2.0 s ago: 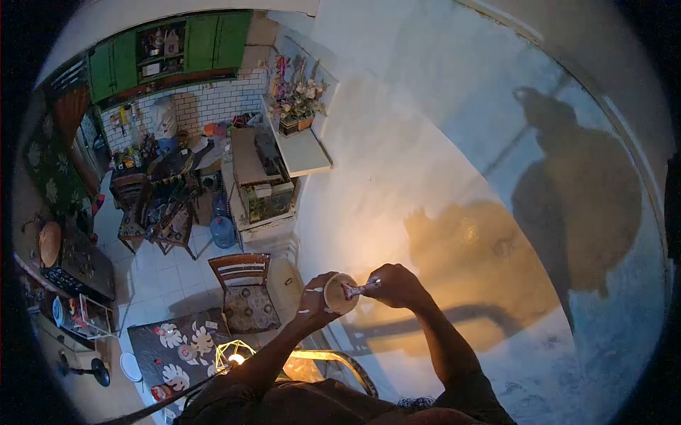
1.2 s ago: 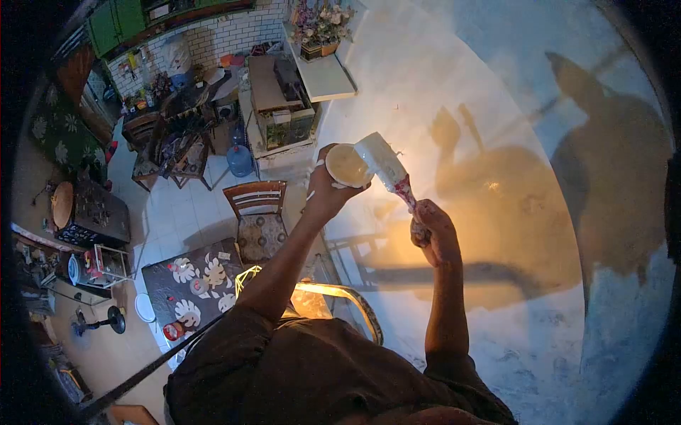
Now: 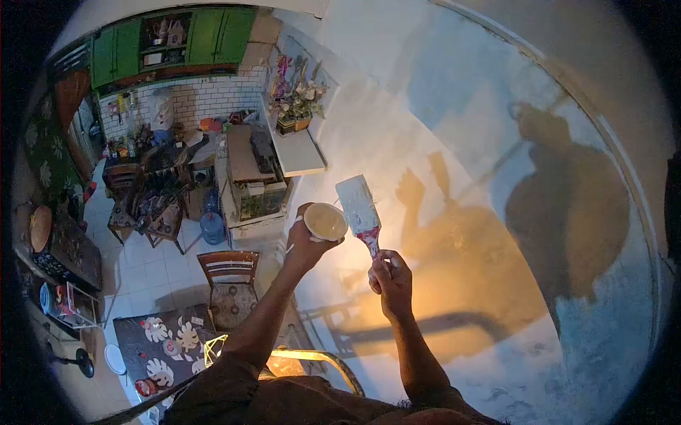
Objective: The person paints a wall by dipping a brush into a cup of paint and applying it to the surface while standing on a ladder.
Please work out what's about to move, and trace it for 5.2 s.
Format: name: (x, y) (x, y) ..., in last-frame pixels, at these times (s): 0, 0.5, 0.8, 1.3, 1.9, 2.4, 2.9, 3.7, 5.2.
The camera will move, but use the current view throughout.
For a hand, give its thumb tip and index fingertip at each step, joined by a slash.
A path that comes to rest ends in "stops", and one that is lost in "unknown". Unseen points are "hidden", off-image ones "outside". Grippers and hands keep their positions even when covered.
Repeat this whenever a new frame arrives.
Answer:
plastic cup of paint: (325, 223) (315, 228) (320, 194) (335, 147) (340, 131) (347, 106) (343, 109) (293, 151) (256, 168)
wide paintbrush with red handle: (366, 224) (365, 222) (367, 174) (380, 131) (366, 108) (377, 67) (386, 44) (389, 47) hidden
left hand: (341, 239)/(320, 209) (334, 248)/(312, 214) (339, 212)/(314, 181) (354, 164)/(329, 136) (357, 146)/(334, 123) (366, 121)/(340, 100) (361, 125)/(336, 104) (308, 165)/(293, 147) (274, 181)/(256, 160)
right hand: (377, 258)/(374, 260) (384, 257)/(369, 260) (392, 207)/(388, 209) (413, 157)/(417, 155) (403, 138)/(403, 120) (419, 93)/(415, 74) (420, 49)/(423, 39) (391, 28)/(393, 20) (369, 2)/(372, 6)

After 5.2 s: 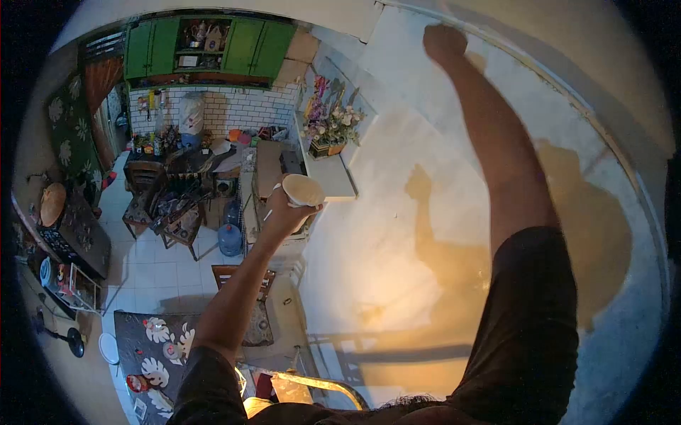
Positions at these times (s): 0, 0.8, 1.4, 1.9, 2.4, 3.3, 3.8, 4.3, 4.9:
plastic cup of paint: (302, 191) (294, 200) (308, 210) (316, 218) (326, 225) (334, 231) (336, 235) (327, 240) (326, 242)
wide paintbrush with red handle: hidden hidden hidden (440, 107) (466, 84) (485, 55) (464, 98) (443, 136) (443, 142)
left hand: (321, 208)/(303, 183) (309, 217)/(290, 190) (323, 226)/(310, 204) (333, 236)/(320, 214) (340, 242)/(326, 217) (348, 249)/(333, 221) (349, 254)/(336, 223) (342, 258)/(328, 231) (340, 261)/(327, 234)
right hand: (433, 34)/(434, 38) (413, 32)/(415, 32) (403, 62)/(404, 61) (418, 112)/(413, 108) (435, 89)/(435, 84) (461, 72)/(457, 64) (449, 79)/(446, 76) (423, 151)/(415, 154) (462, 64)/(464, 54)

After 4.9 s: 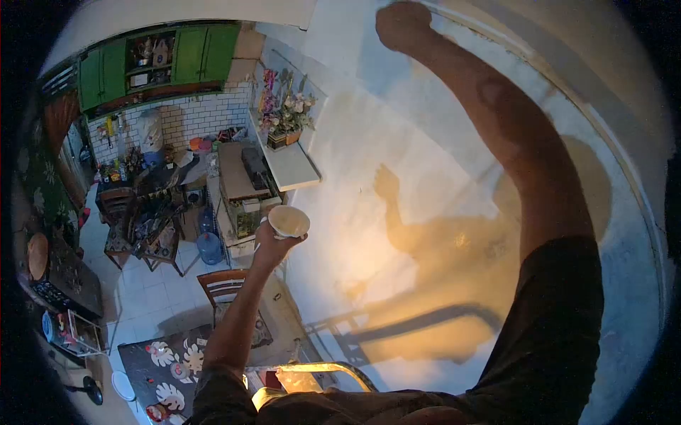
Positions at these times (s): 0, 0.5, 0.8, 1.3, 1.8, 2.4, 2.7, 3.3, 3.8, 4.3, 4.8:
plastic cup of paint: (288, 222) (287, 231) (285, 234) (289, 243) (303, 234) (320, 230) (322, 233) (280, 228) (275, 228) stops
wide paintbrush with red handle: (384, 109) (384, 114) (386, 122) (388, 135) (441, 161) (501, 270) (482, 218) (439, 186) (410, 136) (366, 115) (367, 262)
left hand: (305, 237)/(289, 215) (304, 246)/(285, 223) (302, 248)/(285, 226) (305, 256)/(289, 236) (317, 247)/(306, 230) (334, 243)/(320, 223) (335, 245)/(322, 227) (295, 238)/(272, 218) (291, 237)/(268, 218) (286, 238)/(266, 220) (287, 238)/(261, 221)
right hand: (388, 33)/(389, 23) (364, 135)/(360, 137) (371, 141)/(367, 142) (393, 158)/(402, 161) (442, 183)/(446, 187) (481, 278)/(475, 278) (454, 217)/(449, 218) (416, 182)/(410, 182) (392, 145)/(392, 148) (360, 128)/(359, 135) (368, 279)/(375, 283)

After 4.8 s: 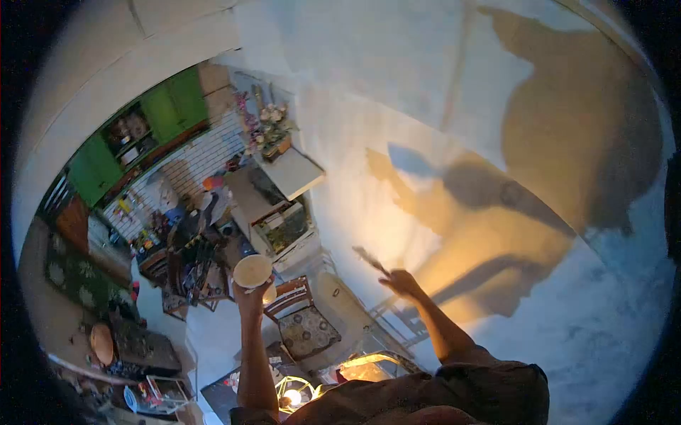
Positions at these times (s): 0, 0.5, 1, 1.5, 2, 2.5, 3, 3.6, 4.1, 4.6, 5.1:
plastic cup of paint: (253, 273) (259, 273) (270, 262) (303, 266) (291, 283) (267, 292) (249, 287) (251, 288) (259, 305) (258, 323) (263, 328)
wide paintbrush with red handle: (373, 262) (435, 319) (426, 342) (424, 359) (394, 352) (388, 339) (394, 341) (397, 343) (394, 345) stops
left hand: (270, 278)/(245, 267) (276, 285)/(254, 264) (282, 277)/(259, 250) (318, 283)/(295, 253) (307, 306)/(284, 266) (287, 308)/(260, 277) (269, 300)/(244, 276) (270, 296)/(242, 279) (277, 315)/(250, 293) (269, 327)/(244, 307) (273, 329)/(248, 306)
right hand: (378, 281)/(389, 281) (429, 347)/(437, 345) (420, 368)/(429, 366) (420, 383)/(426, 384) (385, 378)/(400, 366) (379, 369)/(386, 367) (388, 364)/(395, 372) (391, 365)/(395, 373) stops

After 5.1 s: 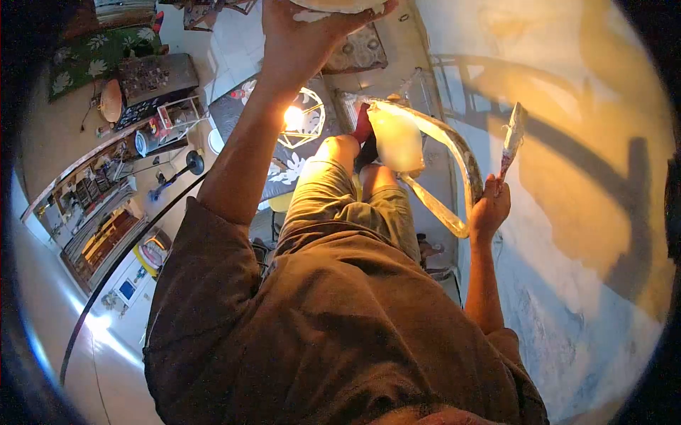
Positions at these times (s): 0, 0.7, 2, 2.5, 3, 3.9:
plastic cup of paint: (340, 4) outside outside hidden hidden hidden
wide paintbrush with red handle: (510, 147) (512, 146) (516, 157) (525, 163) (522, 161) (535, 164)
left hand: (370, 9)/outside (375, 12)/outside (315, 5)/outside (311, 23)/(277, 1) (296, 25)/(262, 3) (299, 29)/outside
right hand: (493, 175)/(488, 191) (493, 177)/(489, 194) (495, 185)/(490, 196) (500, 192)/(498, 195) (500, 187)/(501, 189) (509, 204)/(515, 196)

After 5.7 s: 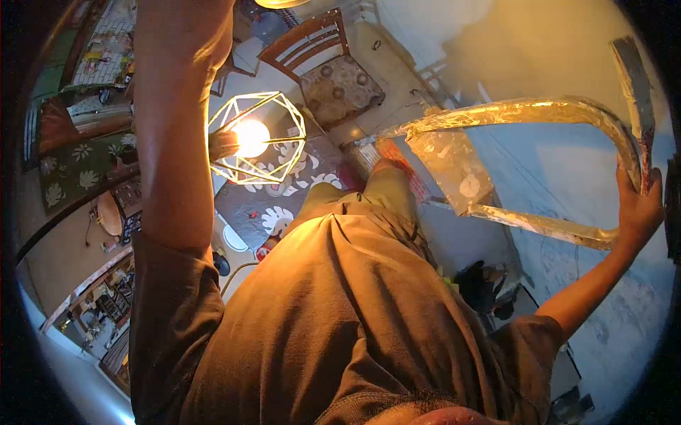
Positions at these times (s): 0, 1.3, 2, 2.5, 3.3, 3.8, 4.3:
plastic cup of paint: hidden hidden hidden hidden (259, 373) (201, 292) (178, 255)
wide paintbrush with red handle: (642, 122) hidden (643, 201) (639, 223) (625, 267) (647, 217) (638, 197)

